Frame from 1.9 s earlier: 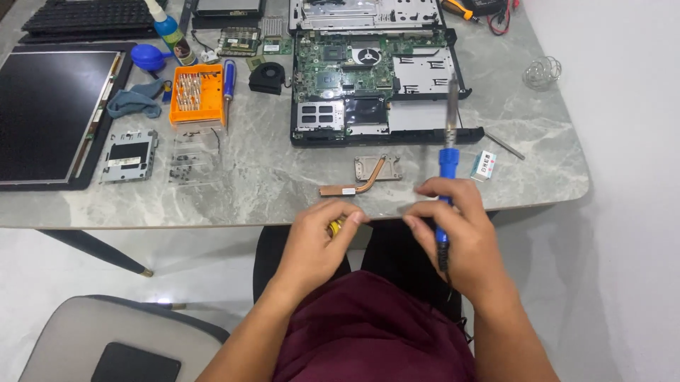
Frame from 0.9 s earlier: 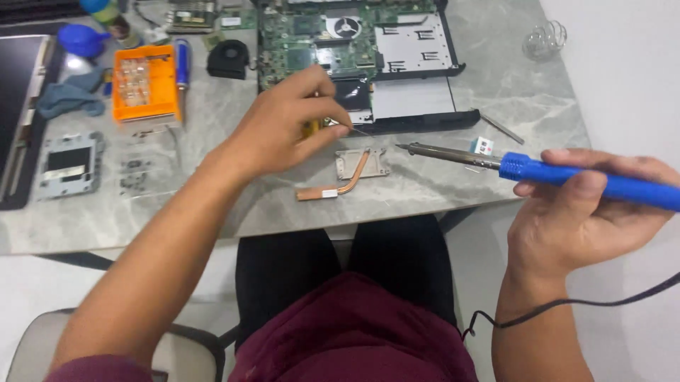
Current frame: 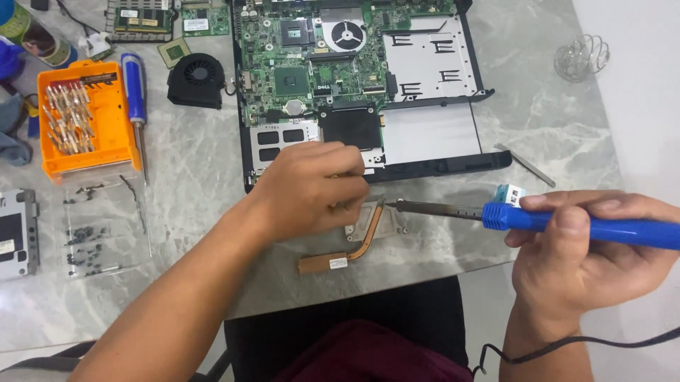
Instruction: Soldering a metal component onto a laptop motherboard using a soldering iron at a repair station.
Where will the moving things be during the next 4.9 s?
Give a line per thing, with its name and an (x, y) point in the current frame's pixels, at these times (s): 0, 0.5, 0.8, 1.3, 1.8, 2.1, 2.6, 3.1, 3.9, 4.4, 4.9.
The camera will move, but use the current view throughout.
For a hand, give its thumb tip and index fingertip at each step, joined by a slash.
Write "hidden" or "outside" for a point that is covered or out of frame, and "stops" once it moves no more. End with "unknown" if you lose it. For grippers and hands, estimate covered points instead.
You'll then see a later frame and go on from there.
blue soldering iron: (501, 216) (493, 209) (490, 209) stops
yellow solder wire spool: (323, 213) (335, 207) stops
left hand: (354, 183)/(347, 200) (360, 190)/(355, 200) (358, 190)/(352, 202) (363, 195)/(356, 201) stops
right hand: (574, 201)/(611, 207) (565, 191)/(592, 196) (560, 191)/(593, 195) (555, 189)/(595, 195) (550, 188)/(597, 193) (549, 187)/(592, 190) stops

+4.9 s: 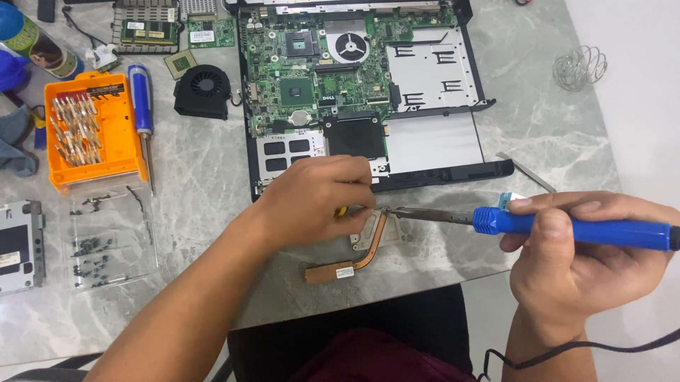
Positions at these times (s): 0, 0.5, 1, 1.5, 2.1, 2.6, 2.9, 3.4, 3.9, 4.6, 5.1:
right hand: (553, 201)/(595, 203) (553, 201)/(592, 205) (551, 206)/(594, 202) (563, 211)/(596, 208) (551, 205)/(590, 207) (557, 208)/(597, 214) (558, 208)/(596, 214) (547, 206)/(587, 212) (541, 207)/(581, 209) (542, 209)/(584, 213) (549, 212)/(583, 215)

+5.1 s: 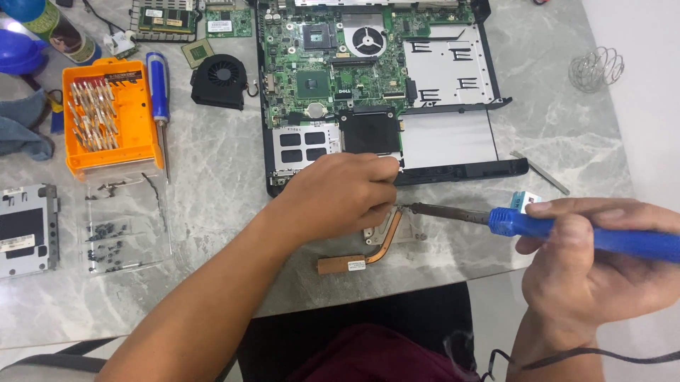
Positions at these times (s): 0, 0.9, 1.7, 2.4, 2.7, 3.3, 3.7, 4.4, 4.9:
blue soldering iron: (508, 222) (503, 223) (510, 231) (610, 244) (604, 246) (591, 252) (537, 275) (578, 268) (593, 271)
yellow solder wire spool: hidden hidden hidden (342, 246) (331, 268) (296, 283) (300, 275) (309, 259) (285, 190)
metal heatsink with copper pipe: (382, 244) (382, 244) (382, 244) (382, 244) (377, 244) (345, 267) (319, 281) (353, 268) (395, 179)
left hand: (384, 201)/(376, 205) (385, 208)/(366, 208) (383, 208)/(373, 210) (400, 272)/(350, 242) (360, 265)/(337, 262) (297, 273)/(302, 280) (291, 253)/(304, 268) (325, 237)/(331, 255) (388, 140)/(378, 156)
right hand: (575, 209)/(607, 213) (566, 205)/(606, 211) (572, 215)/(618, 222) outside/(666, 257) (665, 257)/(648, 258) (648, 263)/(635, 265) (594, 279)/(589, 273) (631, 273)/(623, 274) (652, 283)/(634, 288)

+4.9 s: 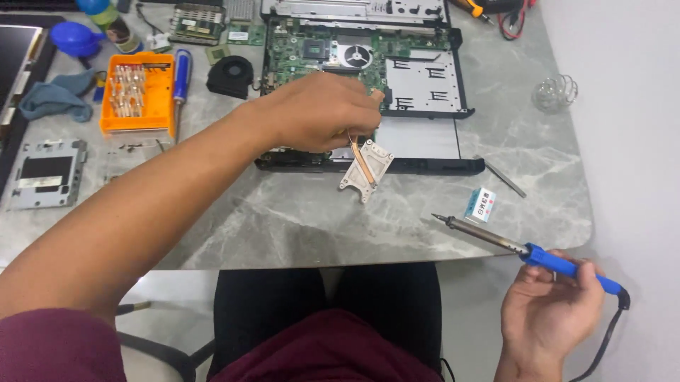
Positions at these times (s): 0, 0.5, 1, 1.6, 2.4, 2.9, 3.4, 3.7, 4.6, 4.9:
blue soldering iron: (534, 255) (531, 237) (515, 159) (422, 119) (413, 128) (409, 132) (411, 131) (411, 132) (416, 132) (415, 119)
yellow solder wire spool: (259, 144) (247, 86) (236, 31) (193, 36) (201, 45) (231, 62) (279, 114) (280, 123) (282, 156) (259, 186)
metal heatsink with copper pipe: (360, 159) (355, 114) (284, 61) (249, 60) (252, 70) (271, 88) (315, 131) (337, 152) (330, 160) (312, 189)
laptop base with green motherboard: (361, 93) (361, 93) (361, 93) (362, 98) (355, 119) (355, 125) (356, 127) (353, 127) (355, 123) (361, 105)
left hand: (355, 123)/(342, 131) (352, 65)/(335, 88) (241, 38)/(238, 26) (213, 40)/(197, 34) (221, 50)/(207, 46) (240, 60)/(231, 57) (288, 112)/(283, 112) (293, 135)/(306, 139) (294, 143)/(294, 144) (274, 175)/(262, 180)
right hand: (583, 265)/(567, 269) (581, 246)/(574, 252) (503, 200)/(486, 187) (384, 171)/(388, 154) (387, 190)/(389, 173) (397, 194)/(389, 176) (396, 194)/(391, 174) (395, 193)/(391, 172) (397, 190)/(392, 169) (391, 176)/(386, 157)

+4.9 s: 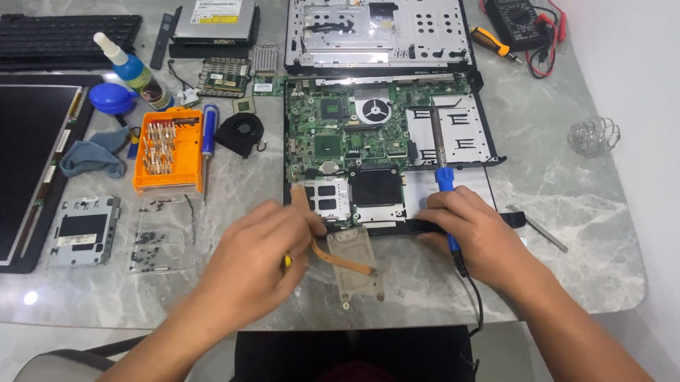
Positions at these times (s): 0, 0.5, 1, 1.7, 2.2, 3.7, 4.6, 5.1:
blue soldering iron: (444, 177) (440, 175) (457, 201) (513, 237) (482, 233) (442, 241) stops
yellow solder wire spool: (287, 261) (274, 304) (268, 287) (257, 291) hidden hidden hidden hidden
metal heatsink with copper pipe: (340, 262) (314, 296) (303, 280) (312, 272) (332, 268) (342, 267) stops
left hand: (301, 246)/(290, 258) (280, 289)/(279, 295) (278, 280)/(271, 282) (295, 288)/(285, 272) (327, 273)/(323, 275) (339, 260)/(337, 260) stops
right hand: (420, 235)/(415, 216) (414, 233)/(410, 211) (475, 242)/(455, 221) (548, 281)/(554, 262) (544, 218)/(549, 201) (491, 224)/(501, 214) stops

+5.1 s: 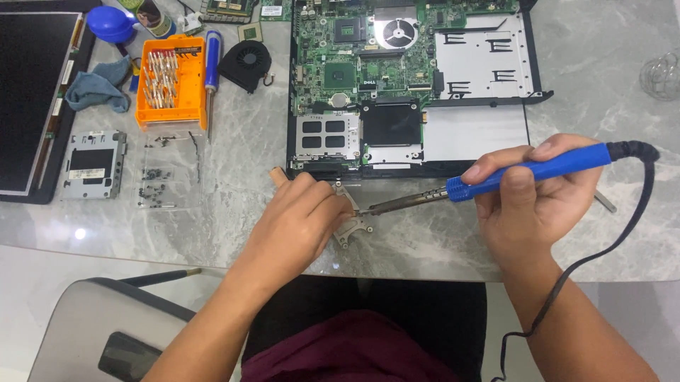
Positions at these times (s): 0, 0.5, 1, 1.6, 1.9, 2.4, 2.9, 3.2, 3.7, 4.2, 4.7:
blue soldering iron: (462, 188) (462, 188) (465, 187) (465, 187) (461, 187) (466, 193) (469, 195) (469, 196) (475, 195) (471, 195) (477, 213)
left hand: (345, 208)/(345, 208) (342, 209)/(344, 211) (341, 210)/(345, 210) (341, 209)/(343, 211) (342, 209)/(344, 211) (344, 211)/(337, 222) (343, 209)/(335, 218) stops
right hand: (523, 168)/(538, 156) (526, 169)/(539, 157) (530, 167)/(541, 156) (529, 164)/(540, 156) (523, 165)/(537, 156) (519, 162)/(543, 165) (513, 172)/(524, 180) (512, 175)/(523, 181) (519, 177)/(529, 182) (519, 173)/(536, 174) (537, 200)/(549, 209)

